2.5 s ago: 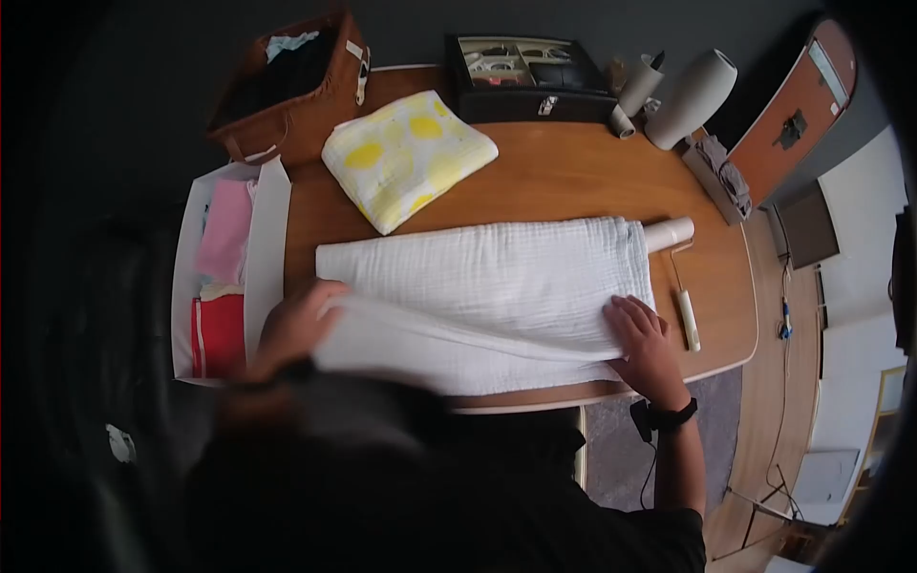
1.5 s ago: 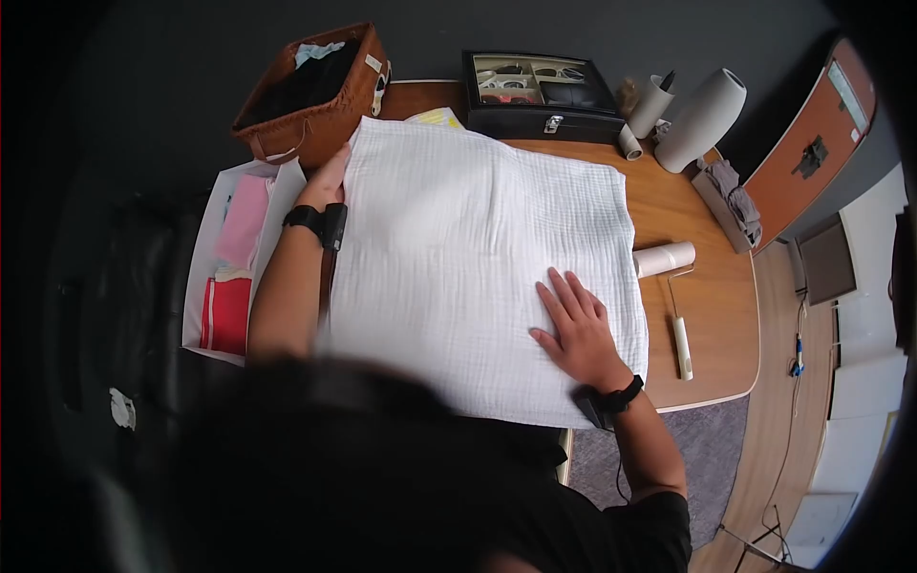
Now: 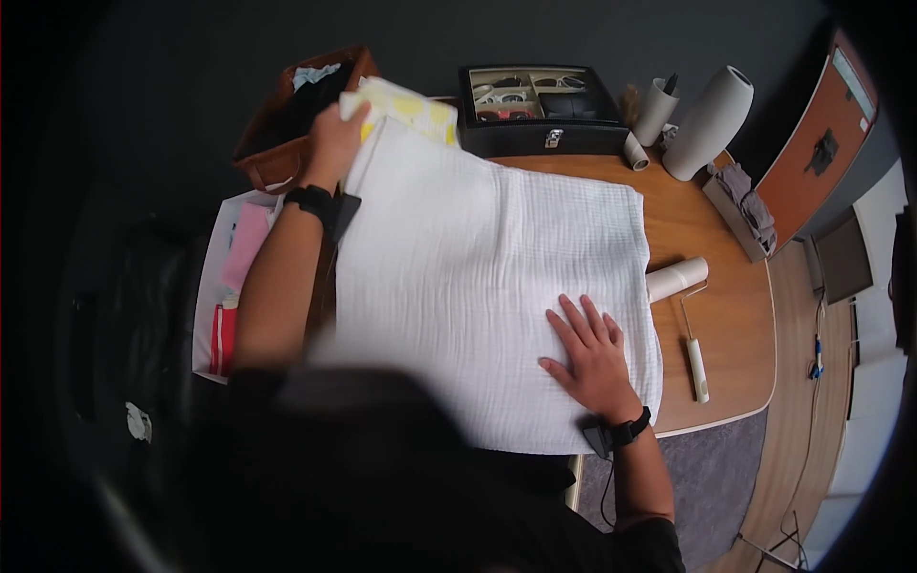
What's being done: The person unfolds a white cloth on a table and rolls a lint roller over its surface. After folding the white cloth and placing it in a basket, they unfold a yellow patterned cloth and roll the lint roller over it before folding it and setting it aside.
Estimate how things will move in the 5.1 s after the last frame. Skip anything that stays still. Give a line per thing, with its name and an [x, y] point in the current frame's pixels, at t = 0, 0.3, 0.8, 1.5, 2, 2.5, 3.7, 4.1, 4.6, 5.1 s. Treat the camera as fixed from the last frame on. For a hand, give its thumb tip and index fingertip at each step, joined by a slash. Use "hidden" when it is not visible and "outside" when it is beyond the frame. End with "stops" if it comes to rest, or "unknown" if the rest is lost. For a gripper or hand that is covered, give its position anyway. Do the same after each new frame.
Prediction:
yellow patterned cloth: [405, 112] [379, 87] [387, 136] stops
lint roller: [678, 284] [678, 284] [678, 284] [678, 284] [678, 284] [678, 284] [566, 277] [498, 300] [513, 241] [525, 271]
left hand: [370, 104]/[356, 114] [333, 67]/[315, 64] [376, 156]/[354, 114] [430, 309]/[406, 261] [481, 288]/[456, 238] [464, 269]/[446, 229] [477, 287]/[470, 252] [455, 273]/[461, 252] stops
right hand: [550, 364]/[558, 319] [551, 362]/[558, 318] [550, 359]/[558, 316] [565, 385]/[576, 338] [553, 288]/[577, 251] [574, 294]/[581, 266] [631, 365]/[641, 345] [527, 399]/[536, 394] [510, 324]/[504, 298] [520, 338]/[509, 335]

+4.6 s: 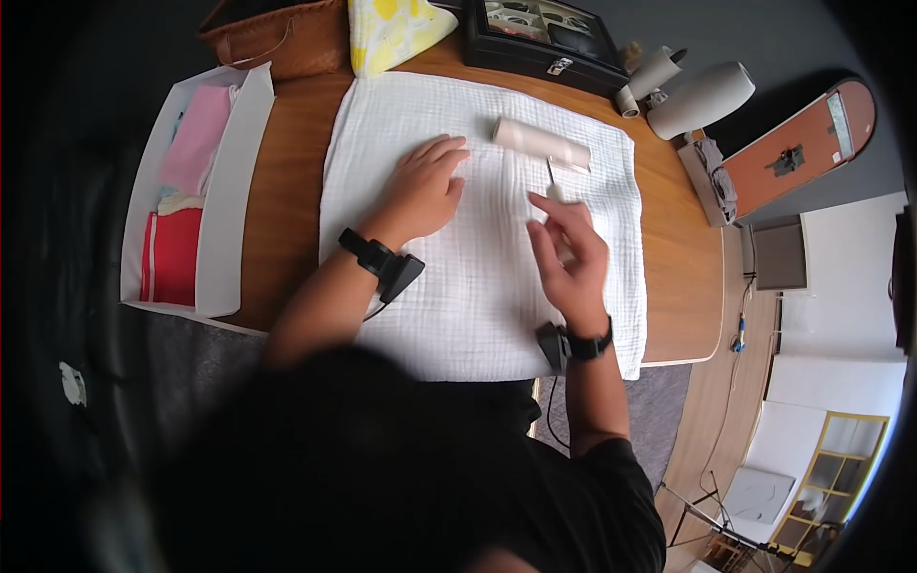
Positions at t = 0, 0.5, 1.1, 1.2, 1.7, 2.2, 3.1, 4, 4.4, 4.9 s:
lint roller: [543, 146] [557, 177] [562, 190] [577, 154] [579, 241] [605, 202] [616, 205] [613, 143] [572, 171] [507, 101]
left hand: [454, 179]/[464, 156] [455, 177]/[466, 155] [455, 175]/[467, 157] [456, 176]/[467, 157] [458, 179]/[463, 151] [456, 179]/[448, 137] [452, 177]/[440, 136] [368, 143]/[389, 126] [373, 144]/[390, 133] [385, 149]/[370, 117]
right hand: [533, 230]/[534, 201] [549, 245]/[540, 240] [563, 282]/[551, 273] [559, 233]/[549, 220] [605, 337]/[595, 313] [626, 265]/[615, 247] [604, 296]/[606, 268] [624, 237]/[629, 215] [634, 274]/[628, 262] [534, 210]/[537, 177]

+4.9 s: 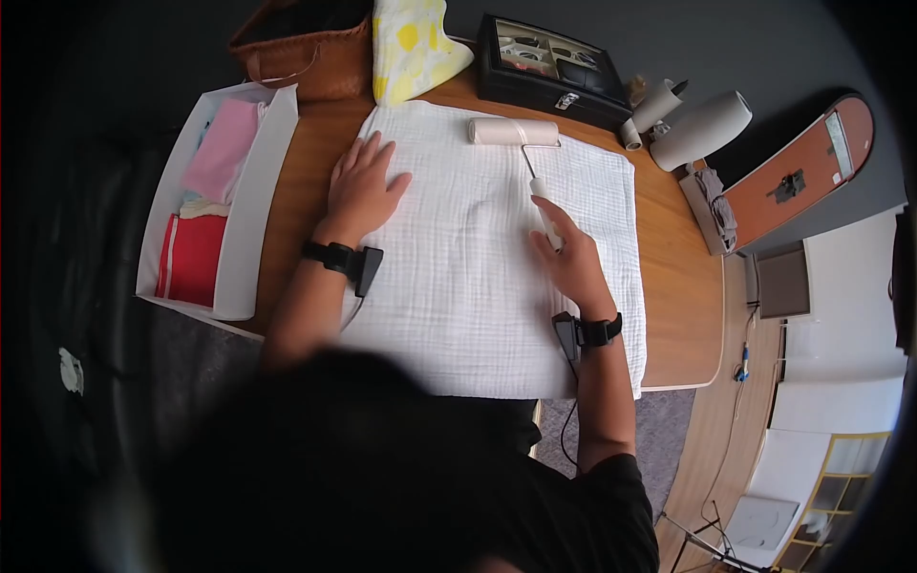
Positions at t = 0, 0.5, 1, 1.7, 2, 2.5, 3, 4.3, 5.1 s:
lint roller: [516, 135] [522, 179] [566, 174] [539, 176] [502, 155] [508, 199] [505, 182] [474, 128] [472, 148]
left hand: [401, 175]/[389, 144] [406, 177]/[388, 142] [546, 231]/[560, 172] [590, 228]/[559, 228] [527, 195]/[499, 200] [535, 275]/[506, 277] [525, 240]/[502, 244] [493, 180]/[473, 180] [491, 225]/[470, 224]
right hand: [539, 237]/[542, 207] [571, 271]/[585, 254] [650, 252]/[641, 239] [597, 252]/[606, 230] [598, 272]/[610, 245] [597, 242]/[614, 218] [597, 225]/[616, 205] [610, 215]/[630, 201] [536, 182]/[543, 156]

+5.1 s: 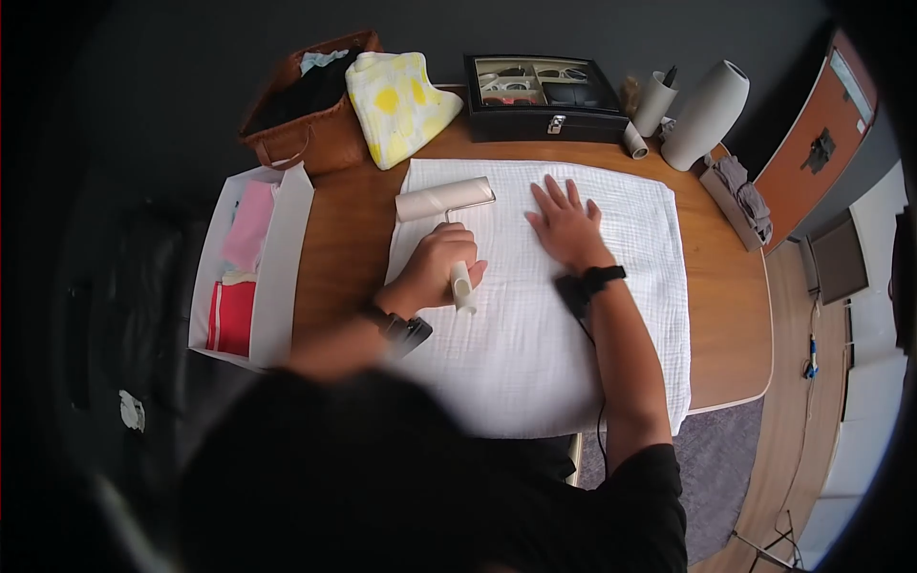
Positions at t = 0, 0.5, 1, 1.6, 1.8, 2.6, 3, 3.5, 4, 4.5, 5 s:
lint roller: [446, 199] [448, 225] [438, 196] [556, 222] [618, 235] [637, 246] [479, 220] [624, 247] [442, 248] [634, 253] [486, 240]
left hand: [478, 268]/[455, 271] [492, 302]/[468, 306] [466, 246]/[463, 215] [411, 220]/[412, 208] [410, 220]/[412, 207] [414, 234]/[424, 221] [408, 228]/[417, 218] [407, 232]/[414, 209] [404, 232]/[414, 210] [396, 232]/[403, 214] [374, 224]/[375, 205]
right hand: [533, 215]/[538, 187] [528, 195]/[538, 167] [485, 323]/[470, 295] [689, 207]/[677, 204] [709, 220]/[691, 228] [729, 240]/[718, 248] [582, 213]/[570, 217] [720, 236]/[709, 244] [563, 218]/[552, 233] [727, 243]/[717, 255] [611, 205]/[591, 221]

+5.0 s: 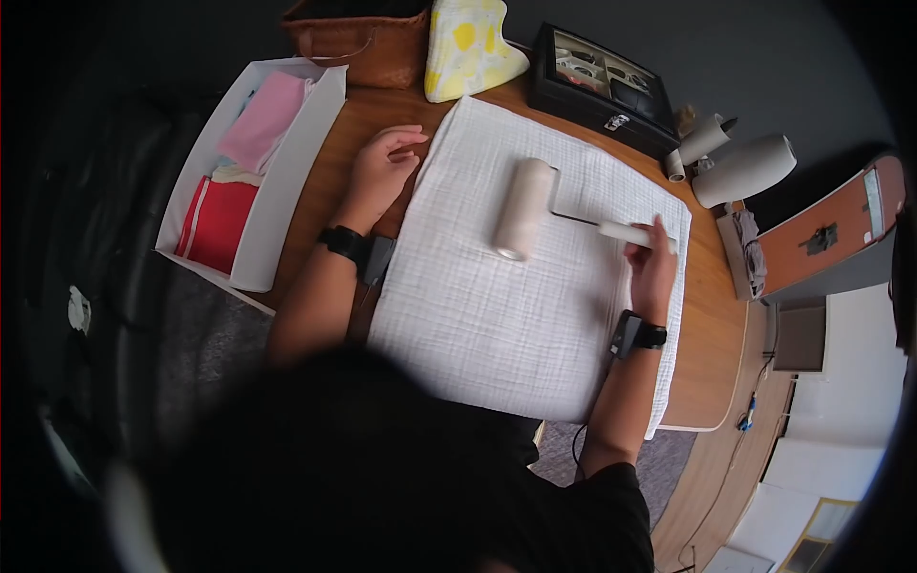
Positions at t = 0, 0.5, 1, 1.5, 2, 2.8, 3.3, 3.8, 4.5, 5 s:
lint roller: [526, 209] [604, 236] [436, 253] [625, 322] [419, 253] [657, 333] [444, 334] [653, 391] [491, 287] [659, 362]
left hand: [414, 155]/[422, 136] [417, 164]/[426, 149] [417, 133]/[447, 149] [435, 150]/[454, 156] [418, 136]/[442, 141] [449, 188]/[452, 174] [443, 170]/[448, 163] [451, 188]/[456, 176] stops
right hand: [660, 219]/[634, 227] [705, 261]/[689, 265] [588, 256]/[561, 267] [725, 337]/[705, 343] [554, 265]/[530, 276] [747, 356]/[730, 362] [611, 322]/[587, 328] [732, 414]/[720, 418] [628, 298]/[606, 305] [762, 365]/[744, 368]

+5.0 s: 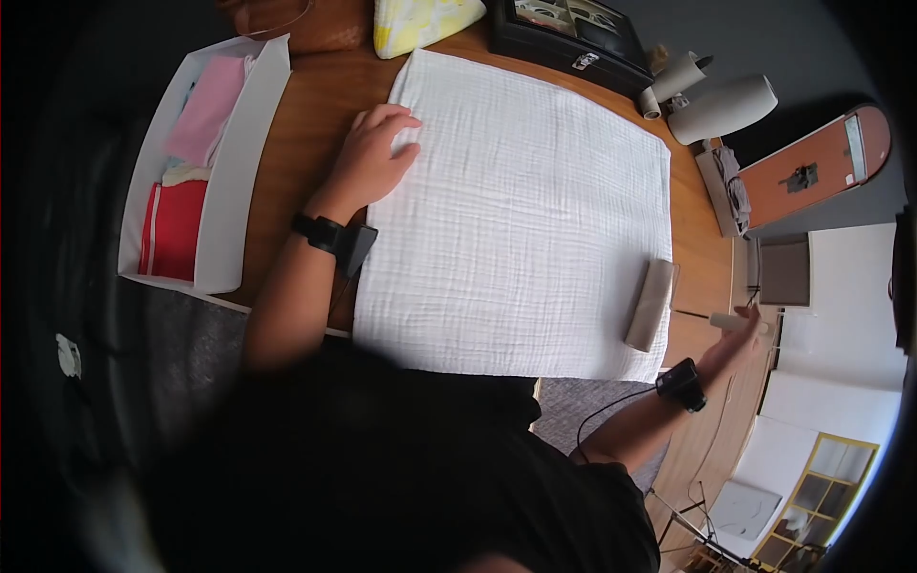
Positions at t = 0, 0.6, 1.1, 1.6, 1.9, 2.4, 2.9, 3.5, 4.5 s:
lint roller: [653, 305] [492, 222] [632, 249] [414, 143] [517, 156] [567, 154] [574, 155] [533, 99] [540, 106]
left hand: [413, 145]/[415, 126] [406, 142]/[416, 125] [405, 140]/[414, 125] [379, 100]/[397, 95] [415, 134]/[411, 114] [420, 144]/[417, 113] stops
right hand: [759, 305]/[741, 308] [640, 196]/[614, 208] [733, 268]/[720, 273] [546, 136]/[536, 146] [645, 146]/[629, 151] [683, 174]/[665, 175] [688, 176]/[666, 177] [622, 149]/[604, 146] [653, 160]/[641, 152]

